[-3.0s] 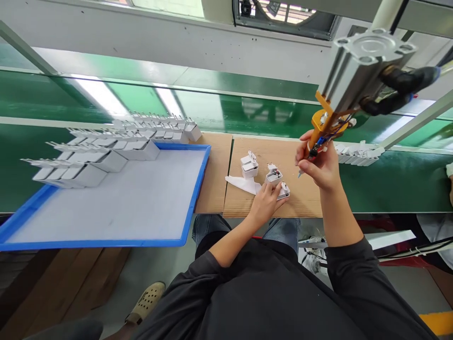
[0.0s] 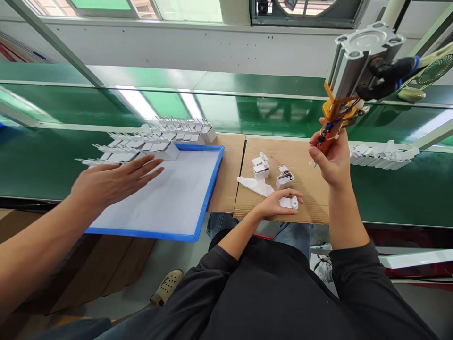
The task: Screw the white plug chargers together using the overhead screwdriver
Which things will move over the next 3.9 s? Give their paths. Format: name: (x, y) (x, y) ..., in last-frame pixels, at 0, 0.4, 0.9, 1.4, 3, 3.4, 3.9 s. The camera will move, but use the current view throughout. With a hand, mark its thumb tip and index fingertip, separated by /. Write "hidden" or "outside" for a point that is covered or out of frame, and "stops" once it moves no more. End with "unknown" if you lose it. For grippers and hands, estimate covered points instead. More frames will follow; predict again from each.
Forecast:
orange and silver overhead screwdriver: (345, 94) (347, 97) (347, 98) (349, 103) (343, 105) (344, 110) (347, 107)
left hand: (300, 209)/(300, 196) (298, 212)/(298, 206) (290, 213)/(298, 207) (298, 212)/(300, 200) (254, 167)/(252, 157) (282, 189)/(279, 176) (261, 174)/(252, 165)
right hand: (308, 151)/(316, 132) (309, 152)/(317, 134) (308, 154)/(319, 129) (312, 152)/(326, 124) (316, 153)/(325, 134) (320, 156)/(327, 141) (316, 159)/(326, 139)

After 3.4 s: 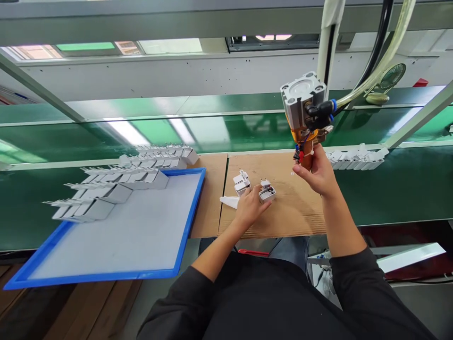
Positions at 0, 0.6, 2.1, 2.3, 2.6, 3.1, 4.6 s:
orange and silver overhead screwdriver: (304, 125) (307, 122) (283, 114) (271, 115) (270, 114) (270, 115) (283, 123)
white plug charger: (243, 186) (242, 186) (258, 193) (261, 193) (262, 193) (261, 192) (258, 194)
left hand: (268, 202)/(263, 189) (245, 190)/(235, 182) (263, 198)/(258, 187) (267, 200)/(262, 189) stops
right hand: (291, 169)/(298, 153) (288, 172)/(296, 152) (253, 176)/(264, 154) (242, 181)/(254, 159) stops

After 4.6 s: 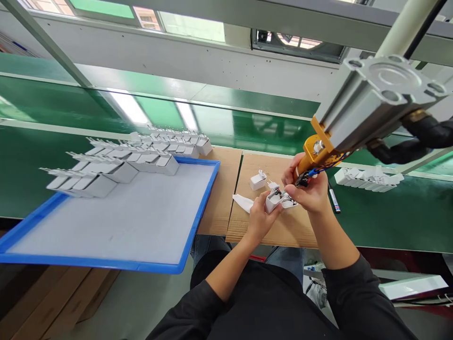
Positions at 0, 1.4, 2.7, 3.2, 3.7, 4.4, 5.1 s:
white plug charger: (273, 199) (269, 200) (181, 181) (171, 188) (171, 188) (168, 192) (161, 198)
left hand: (280, 205)/(273, 194) (278, 205)/(272, 193) (196, 181)/(189, 170) (186, 191)/(178, 180) (185, 172)/(185, 171) (184, 175)/(189, 178) (181, 185)/(184, 187)
right hand: (283, 188)/(292, 168) (281, 190)/(288, 170) (299, 190)/(307, 167) (300, 191)/(308, 166) (304, 174)/(310, 152) (301, 174)/(308, 151) (303, 172)/(307, 149)

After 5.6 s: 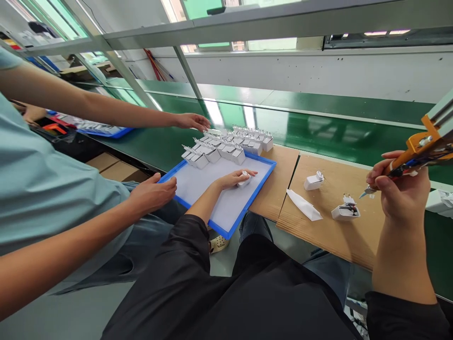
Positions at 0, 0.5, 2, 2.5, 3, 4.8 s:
orange and silver overhead screwdriver: (428, 142) (431, 143) hidden (445, 143) (447, 143) hidden
white plug charger: (345, 211) (345, 211) (345, 211) (345, 211) (345, 211) (355, 221)
white plug charger: (243, 179) (240, 175) hidden (260, 161) (260, 161) hidden
white plug charger: (314, 181) (314, 181) (314, 181) (311, 182) (311, 183) (326, 192)
left hand: (252, 176)/(252, 177) (245, 181)/(241, 166) unknown

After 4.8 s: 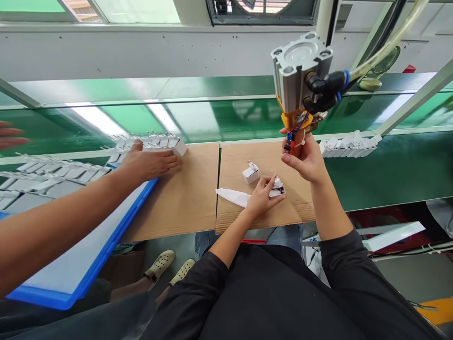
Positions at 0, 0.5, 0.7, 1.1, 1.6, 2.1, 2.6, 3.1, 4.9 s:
orange and silver overhead screwdriver: hidden (281, 91) (275, 80) (278, 77) stops
white plug charger: (277, 189) (279, 190) (280, 191) (279, 190) (277, 191) (276, 191) (265, 179) (256, 177) hidden
left hand: (283, 195)/(279, 175) (285, 192)/(283, 182) (287, 196)/(286, 186) (286, 197)/(286, 185) (279, 199)/(276, 186) (279, 200)/(276, 187) (266, 188)/(264, 184) (258, 185)/(254, 171) unknown

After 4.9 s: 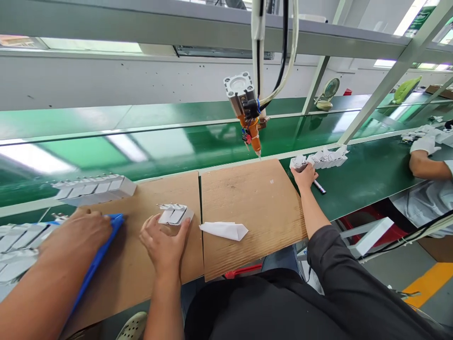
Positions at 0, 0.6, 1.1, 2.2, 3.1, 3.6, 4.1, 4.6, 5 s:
orange and silver overhead screwdriver: (247, 115) (247, 115) (247, 115) (247, 115) (235, 130) (225, 142) (222, 141) stops
white plug charger: (297, 164) (250, 210) (250, 203) (248, 201) (236, 196) (232, 204) stops
white plug charger: (304, 162) (256, 212) (253, 217) (256, 218) stops
right hand: (293, 168)/(303, 164) (266, 220)/(255, 193) (246, 193)/(245, 191) (267, 159)/(272, 162) unknown

